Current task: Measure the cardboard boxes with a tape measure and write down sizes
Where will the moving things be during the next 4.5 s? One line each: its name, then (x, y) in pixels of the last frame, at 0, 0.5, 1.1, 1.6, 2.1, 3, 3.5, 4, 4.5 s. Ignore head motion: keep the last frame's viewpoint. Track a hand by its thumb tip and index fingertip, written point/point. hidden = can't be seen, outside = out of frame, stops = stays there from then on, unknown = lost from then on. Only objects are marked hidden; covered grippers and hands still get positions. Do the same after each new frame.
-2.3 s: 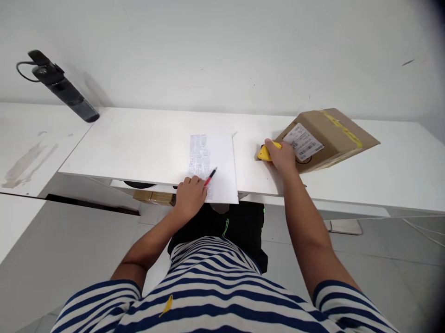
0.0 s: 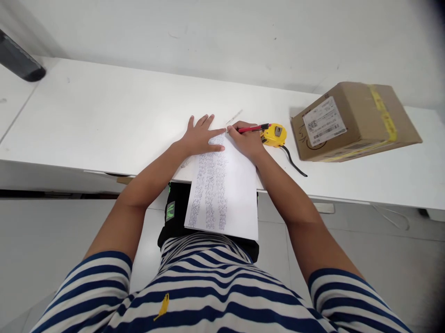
brown cardboard box with yellow tape: (353, 122) (353, 122) (353, 122) (353, 122) (353, 122) (353, 122) (353, 122) (353, 122) (330, 120)
yellow tape measure: (274, 135) (274, 135) (274, 135) (274, 135) (274, 135) (274, 135) (268, 130) (280, 136) (434, 104)
red and black pen: (250, 129) (251, 128) (253, 126) (253, 126) (252, 126) (254, 125) (212, 125) (200, 114) hidden
white paper with handwritten notes: (223, 185) (223, 185) (223, 185) (223, 185) (223, 185) (223, 185) (209, 162) (213, 155) (218, 161)
left hand: (225, 148)/(225, 130) (224, 149)/(226, 131) (224, 149)/(225, 130) (225, 148)/(225, 130) (224, 148)/(225, 130) (224, 148)/(225, 130) (210, 127)/(209, 117) (204, 108)/(203, 96) (213, 110)/(211, 94)
right hand: (230, 127)/(233, 135) (229, 129)/(232, 137) (230, 128)/(232, 136) (231, 128)/(234, 136) (232, 127)/(236, 135) (231, 126)/(234, 135) (265, 124)/(282, 108) (261, 139)/(280, 134) (419, 90)/(409, 101)

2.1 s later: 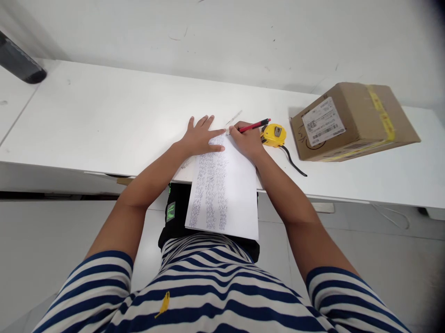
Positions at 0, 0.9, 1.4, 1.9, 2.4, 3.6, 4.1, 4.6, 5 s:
brown cardboard box with yellow tape: (352, 122) (352, 122) (352, 122) (352, 122) (329, 121) (441, 178) stops
yellow tape measure: (274, 135) (274, 135) (267, 132) (280, 137) (430, 105) (426, 207) outside (409, 156) (422, 164)
red and black pen: (252, 127) (253, 126) (212, 126) (199, 115) hidden (208, 113) stops
white paper with handwritten notes: (223, 185) (223, 185) (210, 164) (222, 160) (250, 175) stops
left hand: (224, 149)/(225, 131) (224, 149)/(225, 131) (209, 128)/(208, 118) (204, 110)/(202, 98) (213, 112)/(210, 96) (352, 175)/(285, 186) (252, 86)/(236, 100) (281, 117)/(258, 128) (277, 119)/(259, 132)
right hand: (232, 128)/(235, 136) (231, 128)/(234, 136) (264, 125)/(281, 109) (260, 140)/(280, 135) (416, 91)/(406, 102) (317, 201)/(409, 183) (431, 175)/outside (360, 164)/(404, 132) (371, 170)/(424, 148)

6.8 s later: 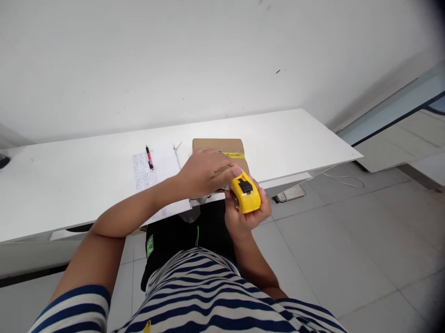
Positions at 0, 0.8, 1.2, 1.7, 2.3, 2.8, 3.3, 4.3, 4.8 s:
brown cardboard box with yellow tape: (221, 157) (205, 164) (243, 132) stops
yellow tape measure: (245, 192) (248, 173) (274, 157) (244, 180) (254, 142) (256, 142) (203, 211) (207, 158) (205, 155)
red and black pen: (149, 157) (149, 157) (149, 157) (149, 157) (149, 157) (149, 157) (149, 157) (168, 178) (194, 175)
white paper with handwritten notes: (161, 180) (161, 180) (161, 180) (161, 180) (161, 180) (161, 180) (161, 180) (170, 215) (171, 206)
left hand: (239, 163)/(235, 169) (184, 181)/(187, 162) (170, 155)/(171, 139) (197, 172)/(187, 181) (194, 149)/(183, 153) (188, 149)/(183, 158) (172, 185)/(172, 196) (167, 189)/(165, 197) (179, 188)/(180, 182)
right hand: (222, 195)/(261, 190) (250, 173)/(246, 163) (254, 171)/(282, 150) (238, 191)/(264, 155) (252, 154)/(264, 133) (253, 152)/(267, 132) (199, 227)/(207, 198) (210, 148)/(210, 154) (181, 167)/(185, 169)

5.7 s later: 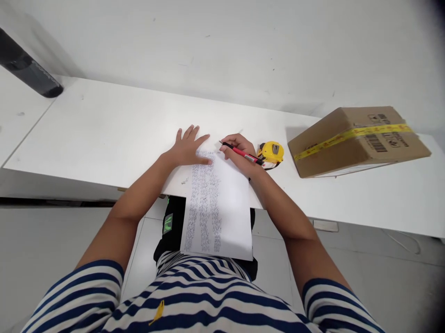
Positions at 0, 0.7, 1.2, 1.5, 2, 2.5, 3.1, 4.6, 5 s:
right hand: (221, 148)/(221, 144) (222, 151)/(223, 155) stops

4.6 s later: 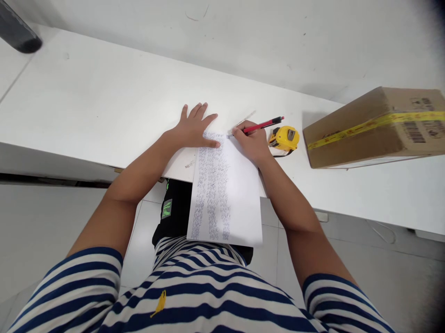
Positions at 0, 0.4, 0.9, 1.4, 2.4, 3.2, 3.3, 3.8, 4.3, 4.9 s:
brown cardboard box with yellow tape: (378, 128) (378, 128) (378, 128) (378, 128) (378, 128) (378, 128) (378, 128) (378, 128) (378, 128) (359, 107)
yellow tape measure: (285, 139) (285, 139) (285, 139) (285, 139) (285, 139) (285, 139) (270, 136) (286, 133) outside (375, 146)
red and black pen: (260, 126) (260, 127) (259, 127) (259, 128) (260, 128) (229, 131) stops
white paper with handwritten notes: (225, 186) (225, 186) (225, 186) (225, 186) (225, 186) (217, 183) (216, 175) (220, 167) (279, 194) (279, 194)
left hand: (222, 147)/(216, 115) (222, 147)/(216, 116) (223, 148)/(217, 116) (223, 148)/(217, 116) (220, 147)/(218, 116) (217, 138)/(211, 115) (212, 131)/(206, 109) (201, 105)/(199, 92) (303, 82)/(300, 55) (355, 75)/(331, 91)
right hand: (234, 130)/(236, 135) (234, 131)/(234, 136) (233, 131)/(235, 136) (231, 130)/(234, 136) (233, 130)/(234, 135) (242, 137)/(229, 121) (262, 128)/(261, 111) (268, 135)/(281, 132) outside (373, 139)/(370, 145)

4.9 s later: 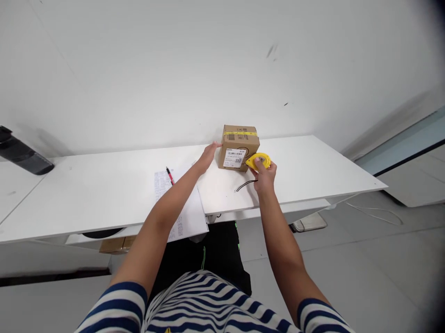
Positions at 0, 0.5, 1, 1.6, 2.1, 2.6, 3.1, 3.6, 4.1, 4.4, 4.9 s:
brown cardboard box with yellow tape: (238, 148) (235, 148) (230, 180) (234, 174) stops
yellow tape measure: (259, 162) (262, 149) (259, 222) (252, 205) (293, 177) (273, 172) (248, 208) (242, 191) (238, 189) (254, 198) (266, 196)
left hand: (218, 141)/(223, 145) (218, 142)/(225, 141) (209, 153)/(211, 158) (236, 197)/(220, 200) (207, 159)/(198, 166) (214, 162)/(203, 171) (245, 141)/(234, 143) (243, 155)/(232, 156) (245, 145)/(239, 153) (249, 173)/(239, 168) (223, 189)/(215, 159)
right hand: (255, 159)/(264, 161) (275, 142)/(258, 146) (277, 218)/(250, 205) (236, 231)/(265, 197) (287, 180)/(302, 162) (266, 181)/(283, 162) (223, 214)/(287, 208) (214, 197)/(242, 176) (219, 196)/(246, 179) (236, 205)/(275, 196) (269, 195)/(264, 192)

